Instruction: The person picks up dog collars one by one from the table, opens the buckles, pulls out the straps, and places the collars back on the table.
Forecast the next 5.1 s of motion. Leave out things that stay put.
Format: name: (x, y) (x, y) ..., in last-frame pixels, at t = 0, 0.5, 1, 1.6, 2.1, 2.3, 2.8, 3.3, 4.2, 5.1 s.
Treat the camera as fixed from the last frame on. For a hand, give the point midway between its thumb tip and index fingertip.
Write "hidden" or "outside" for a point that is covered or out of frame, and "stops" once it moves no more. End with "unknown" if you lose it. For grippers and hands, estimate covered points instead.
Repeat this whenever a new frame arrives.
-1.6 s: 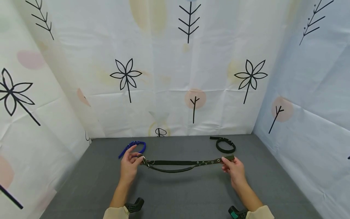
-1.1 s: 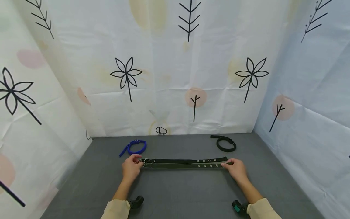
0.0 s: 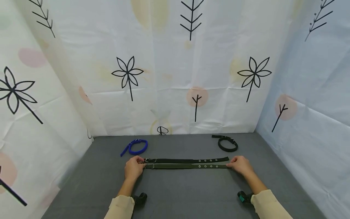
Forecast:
dark green dog collar: (227, 144) (227, 144) (228, 143) (227, 144) (221, 143) (217, 144) (202, 153) (195, 159) (185, 165) (185, 163)
left hand: (142, 164) (142, 164) (142, 165) (142, 165) (142, 165) (143, 165) (142, 165) (146, 158) (182, 158) (185, 161)
right hand: (230, 166) (240, 147) (239, 146) (239, 144) (230, 139) (226, 141) (212, 153) (204, 159) (194, 162) (186, 161)

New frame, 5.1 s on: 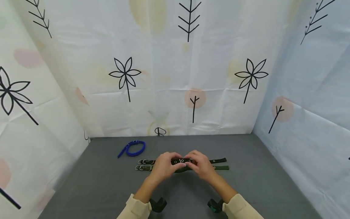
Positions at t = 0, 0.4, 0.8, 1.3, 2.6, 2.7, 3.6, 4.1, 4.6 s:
dark green dog collar: (182, 164) (182, 164) (180, 164) (179, 165) (181, 166) (181, 166) (182, 166) (180, 171) (178, 167)
right hand: (184, 163) (187, 157) (184, 156) (182, 158) (186, 154) (186, 155) (186, 159) (185, 158) (184, 156)

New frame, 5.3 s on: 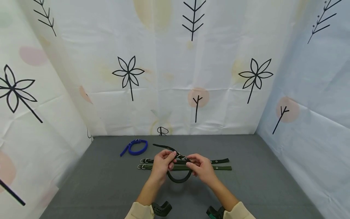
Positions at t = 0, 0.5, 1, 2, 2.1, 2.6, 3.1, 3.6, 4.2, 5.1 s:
dark green dog collar: (179, 167) (180, 167) (183, 175) (184, 179) (183, 182) (188, 168) (188, 157) stops
left hand: (174, 155) (168, 154) (178, 161) (172, 161) (171, 160) (157, 150) (149, 148) (148, 152) (148, 154) (132, 150)
right hand: (186, 162) (192, 166) (186, 163) (196, 168) (199, 165) (220, 147) (226, 150) (223, 155) (223, 157) (219, 162)

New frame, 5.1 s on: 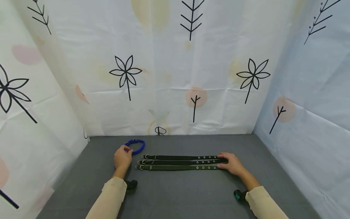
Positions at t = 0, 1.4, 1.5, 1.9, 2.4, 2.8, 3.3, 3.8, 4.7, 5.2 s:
blue dog collar: (135, 147) (148, 147) (152, 147) (163, 153) (171, 165) (177, 169) (182, 172) stops
left hand: (129, 151) (139, 145) (142, 145) (153, 148) (162, 157) (168, 161) (172, 165) (178, 161) (181, 172) (179, 169)
right hand: (217, 162) (218, 163) (218, 162) (218, 163) (218, 162) (207, 155) (189, 163) (187, 167) (185, 170) (188, 162)

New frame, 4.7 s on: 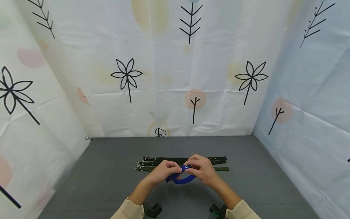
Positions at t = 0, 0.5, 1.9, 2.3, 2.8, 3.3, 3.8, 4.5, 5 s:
left hand: (181, 173) (178, 169) (179, 170) (179, 170) (184, 168) (185, 169) (185, 169) (178, 161) (174, 159)
right hand: (184, 170) (188, 162) (190, 158) (191, 157) (190, 154) (186, 159) (188, 158) (185, 167) (189, 169)

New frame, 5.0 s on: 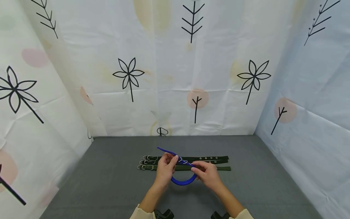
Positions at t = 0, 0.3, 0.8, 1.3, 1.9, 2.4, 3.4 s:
blue dog collar: (183, 172) (183, 169) (184, 172) (187, 176) (185, 176) (183, 174) (186, 154)
left hand: (176, 158) (171, 157) (172, 158) (178, 161) (169, 158) (158, 149) (146, 143)
right hand: (191, 168) (196, 169) (196, 171) (188, 165) (194, 165) (207, 154) (225, 146)

